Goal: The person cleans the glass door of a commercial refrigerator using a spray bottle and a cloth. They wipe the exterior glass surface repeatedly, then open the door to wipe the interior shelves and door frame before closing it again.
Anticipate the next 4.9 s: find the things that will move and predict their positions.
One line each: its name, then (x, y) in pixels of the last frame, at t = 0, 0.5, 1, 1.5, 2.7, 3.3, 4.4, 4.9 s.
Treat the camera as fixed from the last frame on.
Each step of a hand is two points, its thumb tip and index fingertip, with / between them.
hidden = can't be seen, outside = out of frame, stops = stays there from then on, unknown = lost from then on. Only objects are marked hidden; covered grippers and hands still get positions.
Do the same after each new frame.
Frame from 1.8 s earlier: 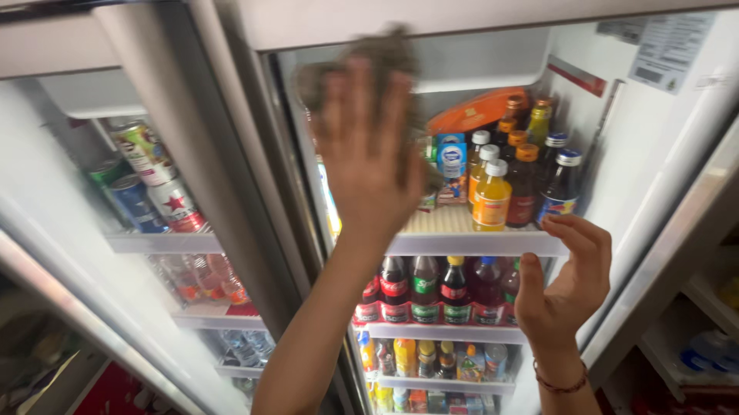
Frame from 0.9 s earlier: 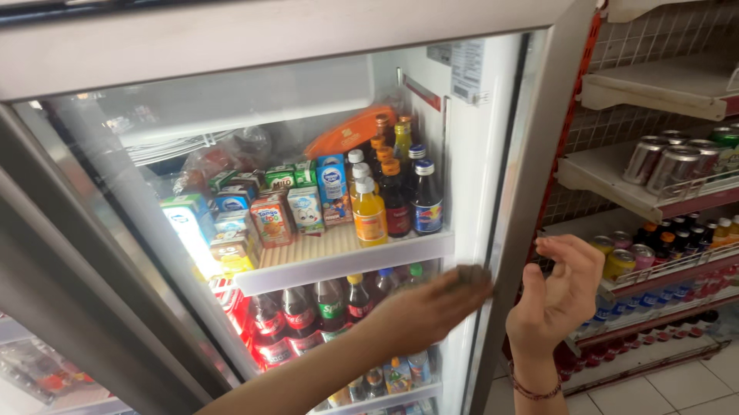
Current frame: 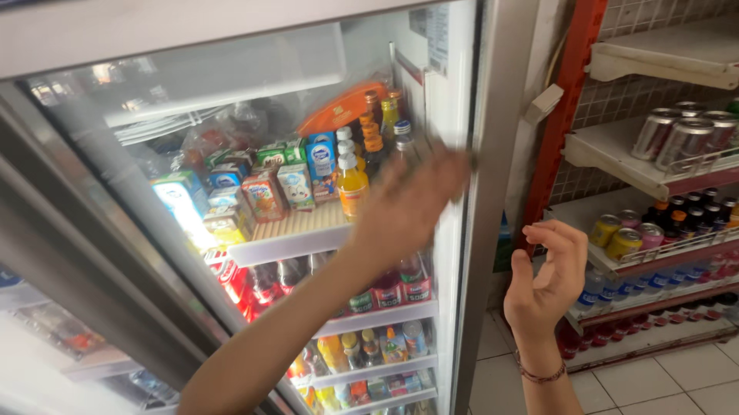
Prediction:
grey-green checked cloth: (430, 159) (451, 311) (404, 250) (195, 179) (285, 337) (351, 335) (500, 253) (418, 236)
left hand: (442, 213)/(464, 180) (438, 333)/(464, 318) (403, 278)/(427, 256) (232, 221)/(234, 193) (297, 350)/(303, 328) (349, 349)/(370, 331) (499, 287)/(515, 265) (427, 272)/(438, 253)
right hand: (520, 243)/(528, 230) (495, 271)/(500, 256) (447, 294)/(446, 280) (347, 294)/(345, 280) (333, 295)/(332, 279) (445, 291)/(443, 279) (545, 291)/(543, 283) (497, 292)/(493, 283)

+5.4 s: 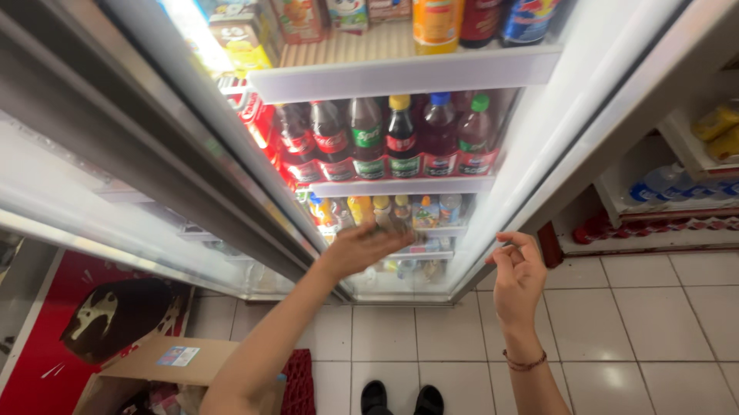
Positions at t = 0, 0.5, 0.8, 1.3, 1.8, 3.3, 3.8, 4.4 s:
grey-green checked cloth: (390, 231) (343, 258) (328, 225) (373, 268) (418, 286) (490, 248) (464, 289) (403, 282)
left hand: (381, 256)/(407, 241) (343, 265)/(363, 252) (350, 244)/(340, 226) (383, 269)/(379, 267) (424, 290)/(438, 287) (480, 268)/(500, 268) (465, 295)/(481, 293) (404, 288)/(418, 287)
right hand: (500, 251)/(496, 239) (434, 268)/(434, 257) (435, 272)/(436, 266) (452, 281)/(460, 271) (459, 284)/(476, 275) (508, 309)/(512, 304) (498, 309)/(500, 304) (440, 301)/(440, 296)

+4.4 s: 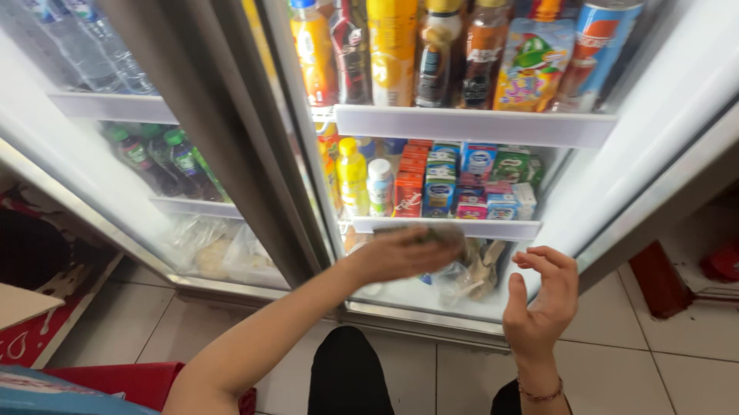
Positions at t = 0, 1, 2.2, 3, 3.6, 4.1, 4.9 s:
grey-green checked cloth: (425, 236) (335, 172) (465, 254) (553, 185) (464, 306) (387, 299) (319, 273)
left hand: (425, 251)/(459, 249) (360, 216)/(365, 195) (459, 280)/(484, 269) (559, 247)/(592, 228) (469, 328)/(498, 327) (395, 310)/(413, 302) (332, 284)/(331, 276)
right hand: (515, 276)/(520, 259) (424, 308)/(421, 293) (511, 336)/(511, 323) (540, 358)/(540, 346) (501, 369)/(499, 355) (420, 338)/(417, 326) (363, 329)/(359, 319)

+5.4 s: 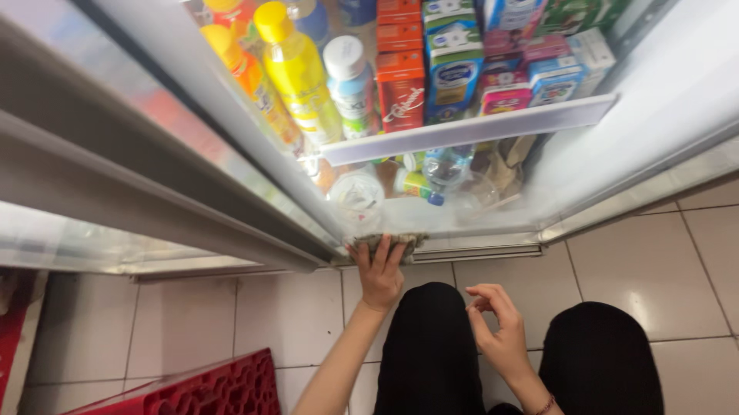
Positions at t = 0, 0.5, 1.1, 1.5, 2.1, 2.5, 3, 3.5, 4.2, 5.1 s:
grey-green checked cloth: (383, 243) (449, 261) (619, 232) (556, 252) (536, 264) outside hidden hidden hidden hidden
left hand: (390, 256)/(405, 240) (457, 278)/(484, 265) (646, 263)/(690, 245) (576, 278)/(604, 263) (559, 289)/(562, 279) outside unknown
right hand: (473, 305)/(468, 289) (599, 302)/(598, 285) (673, 312)/(675, 293) (687, 323)/(686, 305) (736, 356)/(734, 336) outside unknown

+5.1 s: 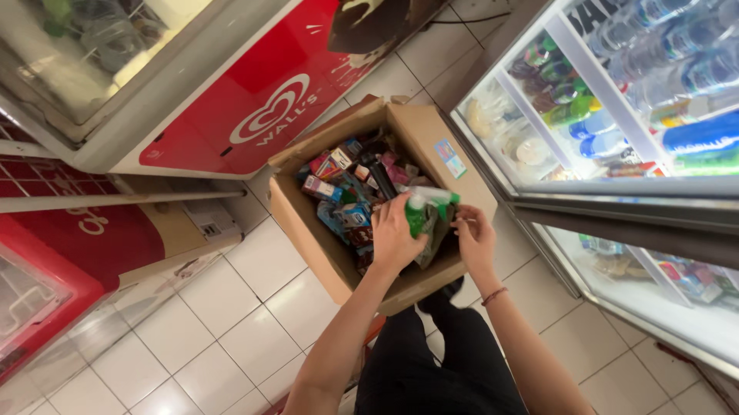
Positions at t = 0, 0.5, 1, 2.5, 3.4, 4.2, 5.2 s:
green spray bottle: (420, 217) (444, 234) (449, 236) (462, 225) (423, 277) stops
glass refrigerator door with silver frame: (652, 282) (652, 282) (652, 282) (652, 282) (652, 282) outside outside
left hand: (422, 233)/(409, 190) (435, 250)/(443, 198) (444, 247)/(461, 201) (471, 230)/(465, 185) (641, 331)/(680, 311) outside outside
right hand: (460, 221)/(460, 209) (505, 241)/(507, 230) (487, 246)/(493, 236) (504, 211)/(503, 206) (697, 333)/outside outside outside

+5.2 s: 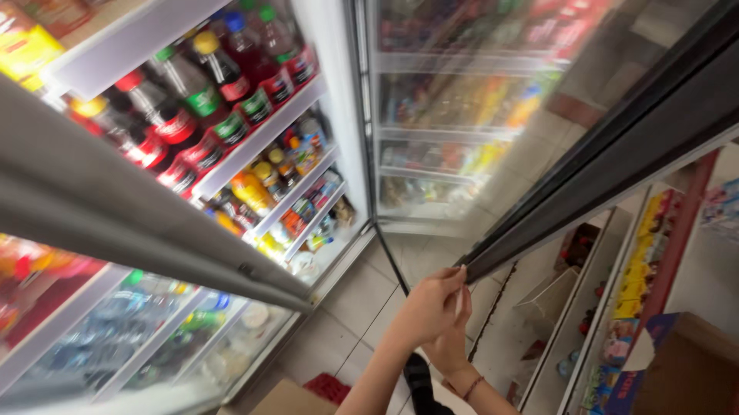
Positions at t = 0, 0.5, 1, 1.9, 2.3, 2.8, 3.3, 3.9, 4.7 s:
open cardboard box of goods: (289, 401) (289, 401) (289, 401) (289, 401) outside outside outside outside outside
glass refrigerator door with silver frame: (497, 138) (524, 134) (540, 141) (419, 239) stops
left hand: (456, 288)/(468, 265) (543, 272)/(555, 230) (554, 264)/(556, 230) (472, 298)/(456, 272) outside (344, 413)/(340, 412) (357, 393)/(357, 390) outside outside
right hand: (415, 326)/(434, 294) (472, 255)/(474, 231) (434, 225)/(424, 211) (344, 265)/(331, 260) (308, 278)/(299, 276) (305, 302)/(296, 299) (308, 306)/(301, 302) (327, 318)/(322, 302) (353, 326)/(357, 311)

